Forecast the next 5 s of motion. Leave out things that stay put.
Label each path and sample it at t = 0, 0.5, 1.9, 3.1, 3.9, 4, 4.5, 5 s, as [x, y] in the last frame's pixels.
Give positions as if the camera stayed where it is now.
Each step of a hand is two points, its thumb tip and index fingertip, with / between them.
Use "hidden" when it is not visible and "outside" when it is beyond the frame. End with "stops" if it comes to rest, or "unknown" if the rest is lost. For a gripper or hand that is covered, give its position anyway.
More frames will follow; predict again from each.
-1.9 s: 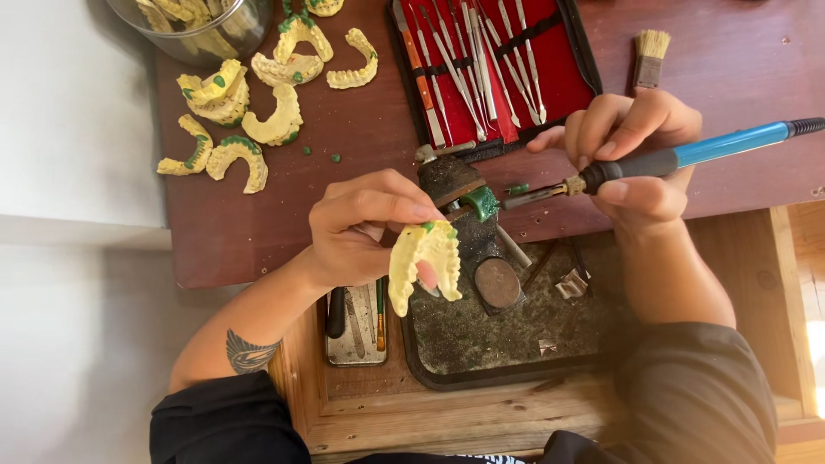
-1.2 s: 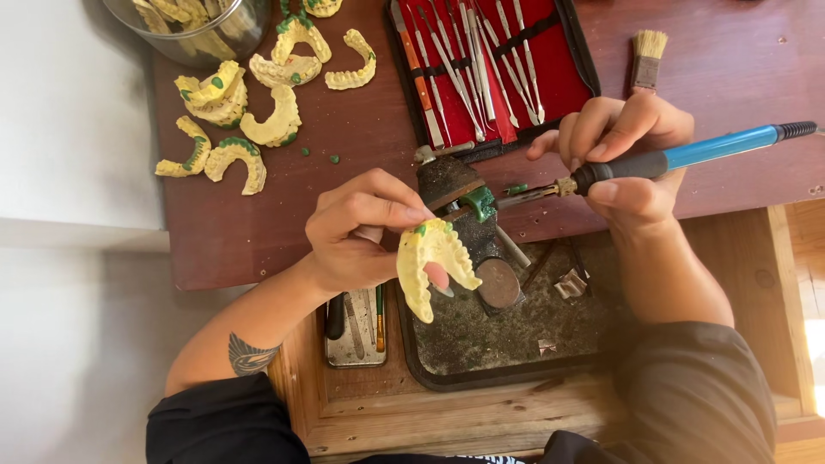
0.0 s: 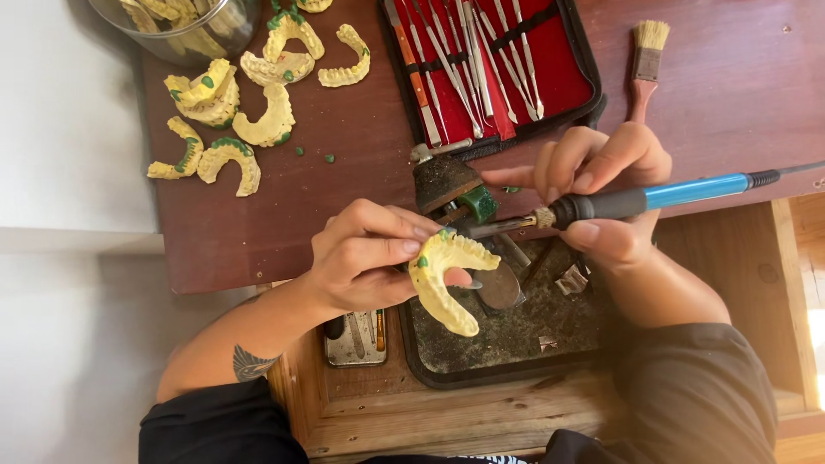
blue soldering iron: [635, 201] [626, 205] [622, 204] [624, 204] [626, 204] [625, 204] [624, 203] [660, 160]
right hand: [576, 227]/[591, 189] [566, 232]/[586, 197] [562, 231]/[583, 197] [564, 230]/[583, 197] [566, 230]/[583, 197] [565, 230]/[581, 197] [566, 227]/[584, 193] [610, 181]/[621, 147]

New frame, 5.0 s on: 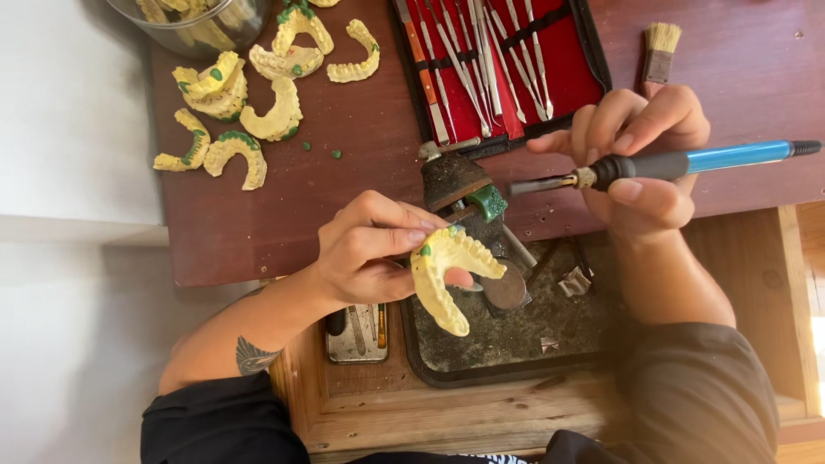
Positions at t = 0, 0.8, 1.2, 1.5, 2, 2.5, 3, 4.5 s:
blue soldering iron: [673, 164] [672, 166] [672, 166] [671, 165] [671, 165] [676, 178] [641, 219] [636, 219]
left hand: [462, 285]/[418, 239] [453, 277]/[435, 242] [451, 278]/[435, 242] [460, 280]/[432, 249] [468, 284]/[426, 258] stops
right hand: [621, 183]/[634, 149] [608, 185]/[625, 158] [607, 184]/[623, 157] [604, 184]/[623, 158] [605, 185]/[624, 157] [614, 200]/[630, 168] [577, 241]/[596, 209] [571, 240]/[590, 209]

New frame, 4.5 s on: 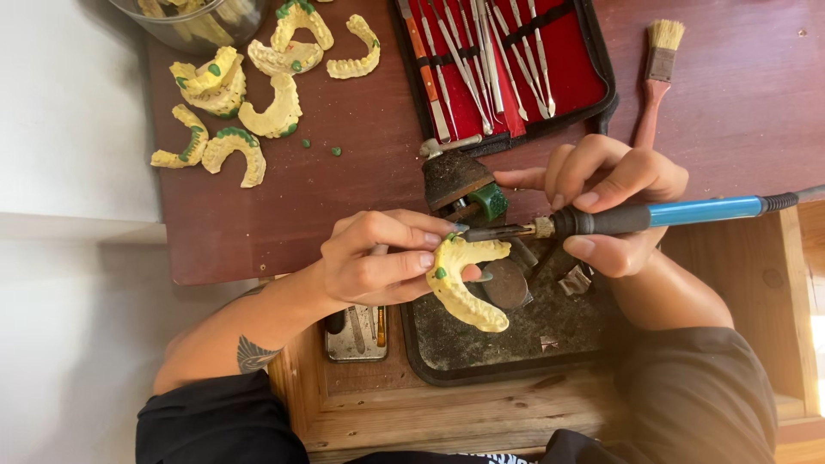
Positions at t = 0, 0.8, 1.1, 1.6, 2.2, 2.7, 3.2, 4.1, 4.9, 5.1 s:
blue soldering iron: [639, 218] [639, 218] [640, 217] [641, 217] [640, 216] [639, 214] [640, 216] [680, 171] stops
right hand: [574, 239]/[593, 207] [574, 238]/[595, 209] [576, 239]/[596, 207] [575, 239]/[596, 207] [575, 237]/[596, 205] [574, 236]/[596, 204] [576, 237]/[598, 205] [612, 189]/[631, 160] stops

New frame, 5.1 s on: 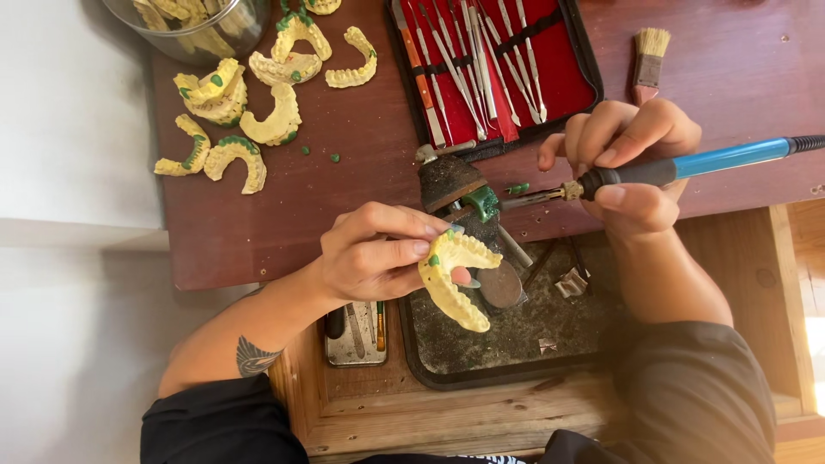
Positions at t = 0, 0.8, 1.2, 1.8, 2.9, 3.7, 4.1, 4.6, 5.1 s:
yellow dental arch model with green wax: [446, 258] [446, 262] [446, 261] [446, 260] [445, 261] [433, 251] [425, 239] stops
blue soldering iron: [663, 170] [628, 215] [624, 217] [623, 216] [624, 216] [679, 167] [680, 142] [678, 156] [671, 160]
left hand: [462, 280]/[419, 252] [467, 278]/[417, 258] [468, 276]/[418, 256] [466, 278]/[418, 255] [465, 279]/[416, 255] [449, 269]/[414, 228] [432, 254]/[410, 201] [430, 247]/[427, 199] [435, 264]/[426, 205]
right hand: [600, 188]/[619, 163] [568, 237]/[585, 206] [562, 238]/[583, 207] [562, 238]/[583, 207] [563, 239]/[584, 208] [624, 187]/[645, 144] [616, 176]/[637, 124] [616, 188]/[623, 152] [612, 194]/[617, 159]

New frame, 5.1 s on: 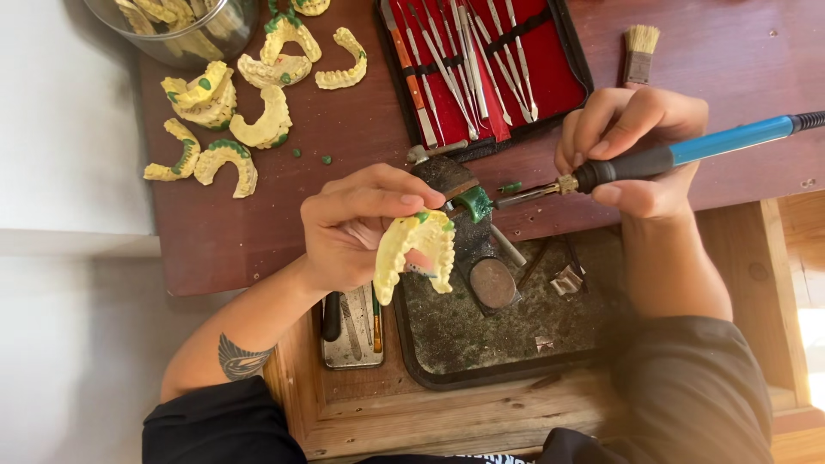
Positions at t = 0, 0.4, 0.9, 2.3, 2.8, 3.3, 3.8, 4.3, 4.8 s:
blue soldering iron: [661, 157] [660, 157] [668, 157] [622, 198] stops
right hand: [603, 191]/[608, 157] [599, 190]/[609, 157] [609, 185]/[618, 152] [567, 232]/[577, 195] stops

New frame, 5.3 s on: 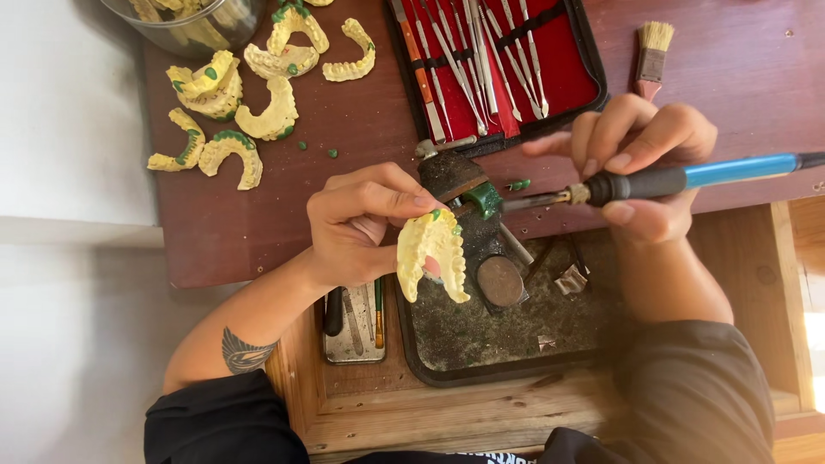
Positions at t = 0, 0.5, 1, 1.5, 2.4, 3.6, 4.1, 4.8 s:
blue soldering iron: [673, 180] [674, 164] [672, 164] [672, 164] [644, 190] stops
right hand: [611, 209]/[625, 174] [611, 194]/[622, 159] [609, 193]/[623, 161] [608, 194]/[620, 160] [588, 222]/[597, 184] [581, 224]/[592, 185] stops

